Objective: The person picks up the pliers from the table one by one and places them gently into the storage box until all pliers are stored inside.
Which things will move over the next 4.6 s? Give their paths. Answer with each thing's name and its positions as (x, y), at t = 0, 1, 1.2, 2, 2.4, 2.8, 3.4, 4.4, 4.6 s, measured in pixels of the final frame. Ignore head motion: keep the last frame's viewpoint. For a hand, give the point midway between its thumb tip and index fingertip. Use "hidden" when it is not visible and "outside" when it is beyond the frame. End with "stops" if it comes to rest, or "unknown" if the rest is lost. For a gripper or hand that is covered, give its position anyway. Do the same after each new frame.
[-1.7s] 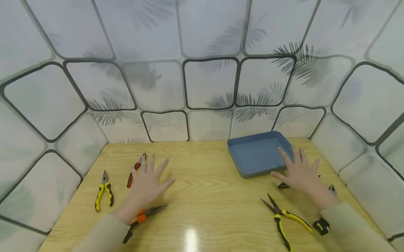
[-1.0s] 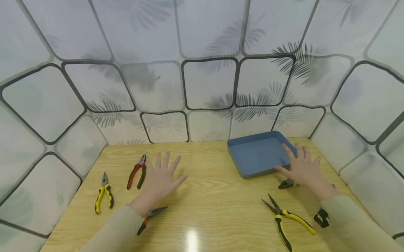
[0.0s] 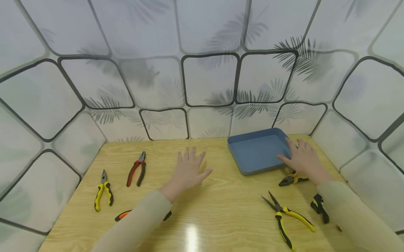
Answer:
left hand: (208, 160) (228, 158) (231, 159) unknown

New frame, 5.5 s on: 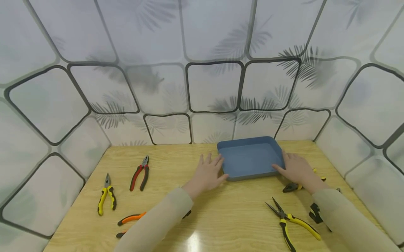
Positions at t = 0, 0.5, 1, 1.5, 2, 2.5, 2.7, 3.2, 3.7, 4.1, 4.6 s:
blue plastic storage tray: (251, 158) (247, 159) (243, 160) (238, 162) (233, 164) (228, 166) (226, 166) (222, 168) (219, 171) stops
right hand: (277, 158) (274, 160) (270, 163) (265, 166) (261, 169) (257, 172) (255, 172) (252, 174) (251, 177) stops

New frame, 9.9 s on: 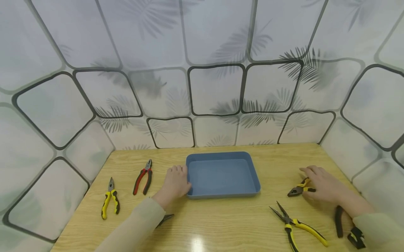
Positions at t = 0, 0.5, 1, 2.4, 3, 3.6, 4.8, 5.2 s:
yellow and black combination pliers: (307, 186) (307, 186) (305, 184) (305, 183) (302, 182) (295, 179) (275, 174) (274, 175)
right hand: (299, 182) (304, 183) (304, 185) (303, 188) (300, 184) (298, 182) (279, 174) (277, 175)

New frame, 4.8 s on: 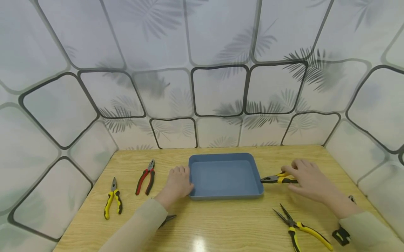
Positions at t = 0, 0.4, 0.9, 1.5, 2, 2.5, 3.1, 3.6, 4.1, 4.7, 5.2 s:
yellow and black combination pliers: (283, 178) (280, 178) (277, 180) (270, 181) (264, 182) (258, 182) (253, 182) (249, 182) (245, 183) (239, 183) (237, 184)
right hand: (283, 176) (281, 177) (277, 179) (271, 179) (265, 179) (259, 179) (254, 179) (252, 180) (246, 180) (241, 182) (238, 183)

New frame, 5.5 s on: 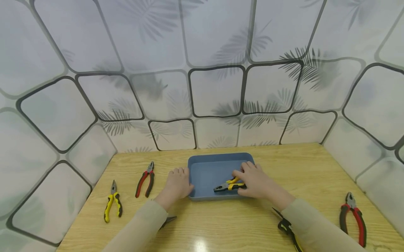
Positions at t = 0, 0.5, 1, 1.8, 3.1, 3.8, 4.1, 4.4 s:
right hand: (236, 183) (235, 184) (233, 185) (235, 181) (239, 180) (244, 180) (246, 181) (248, 182)

